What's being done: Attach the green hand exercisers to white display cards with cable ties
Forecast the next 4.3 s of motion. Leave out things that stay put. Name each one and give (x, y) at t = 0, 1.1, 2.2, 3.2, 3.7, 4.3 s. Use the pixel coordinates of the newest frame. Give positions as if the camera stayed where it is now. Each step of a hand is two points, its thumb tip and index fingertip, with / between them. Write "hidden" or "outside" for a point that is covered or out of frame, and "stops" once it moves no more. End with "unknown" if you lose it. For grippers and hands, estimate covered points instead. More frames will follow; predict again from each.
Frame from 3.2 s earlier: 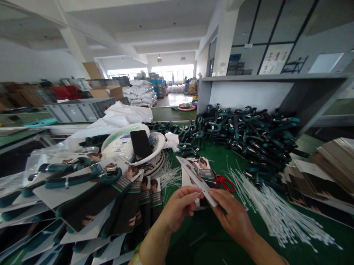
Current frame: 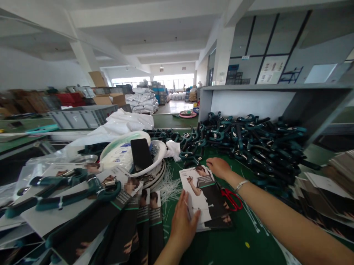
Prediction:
white printed display card: (206, 197) (206, 200) (205, 204) (207, 206) stops
green hand exerciser: (191, 157) (204, 176) (203, 194) (204, 193) (204, 192) (204, 195)
left hand: (196, 211)/(189, 194) (200, 214)/(194, 195) (203, 181)/(203, 179) (202, 188)/(208, 189) (201, 190)/(209, 190) (207, 188)/(209, 189)
right hand: (208, 163)/(206, 164) (205, 174)/(206, 171) (211, 200)/(209, 203) (206, 191)/(207, 195) (204, 191)/(207, 196) (207, 191)/(206, 190)

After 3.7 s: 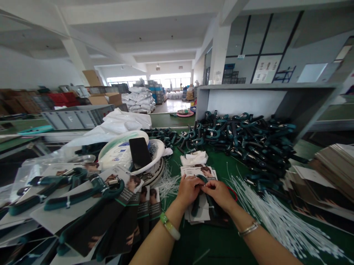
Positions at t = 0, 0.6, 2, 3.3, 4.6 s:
white printed display card: (204, 200) (204, 200) (209, 204) stops
green hand exerciser: (201, 187) (201, 190) (212, 193) (210, 198) (210, 197)
left hand: (198, 185)/(206, 185) (204, 183)/(205, 184) (210, 193)/(206, 184) (197, 209)/(200, 207) (196, 210)/(202, 208)
right hand: (201, 186)/(204, 190) (204, 186)/(203, 185) (212, 197)/(211, 202) (206, 211)/(205, 213) (207, 208)/(205, 209)

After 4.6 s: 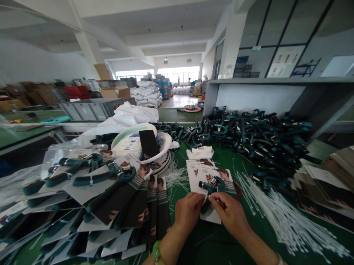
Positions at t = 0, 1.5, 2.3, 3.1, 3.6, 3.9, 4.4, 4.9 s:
white printed display card: (215, 194) (216, 194) (222, 193) (211, 191) (207, 187) stops
green hand exerciser: (215, 188) (216, 187) (220, 188) (208, 184) (205, 181) stops
red-handled scissors: (238, 189) (238, 189) (238, 189) (238, 189) (240, 189) (236, 194) (224, 191) (222, 193)
left hand: (201, 199)/(207, 198) (207, 201)/(208, 200) (203, 198)/(200, 194) (195, 190)/(193, 192) (199, 192)/(194, 189) (209, 188)/(205, 189) (204, 186)/(204, 190) (205, 186)/(205, 191)
right hand: (212, 197)/(210, 199) (210, 197)/(210, 201) (214, 210)/(213, 215) (243, 190)/(240, 193) (245, 195)/(246, 195) (242, 200)/(237, 194) (229, 195)/(229, 191) (225, 195)/(226, 192)

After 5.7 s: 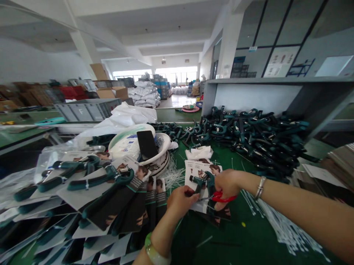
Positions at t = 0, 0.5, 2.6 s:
red-handled scissors: (218, 197) (212, 190) (243, 201)
pile of carded hand exercisers: (90, 200) (90, 200) (108, 214)
left hand: (198, 195)/(194, 196) (198, 195)/(193, 196) (72, 180)/(68, 175)
right hand: (217, 212)/(231, 197) (215, 202)/(223, 190) unknown

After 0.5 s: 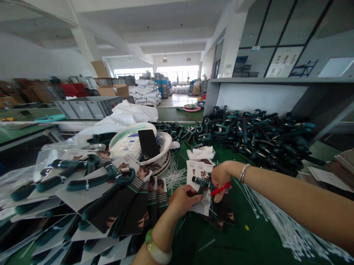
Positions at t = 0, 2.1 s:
red-handled scissors: (217, 192) (249, 205)
pile of carded hand exercisers: (90, 200) (105, 221)
left hand: (201, 197)/(196, 198) (73, 180)/(68, 175)

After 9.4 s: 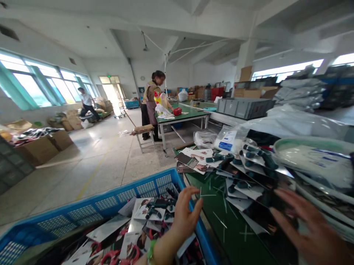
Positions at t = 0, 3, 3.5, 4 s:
small stack of carded hand exercisers: hidden (244, 202) (258, 211) (278, 221)
right hand: (274, 215)/(275, 196) (222, 216)/(219, 202) unknown

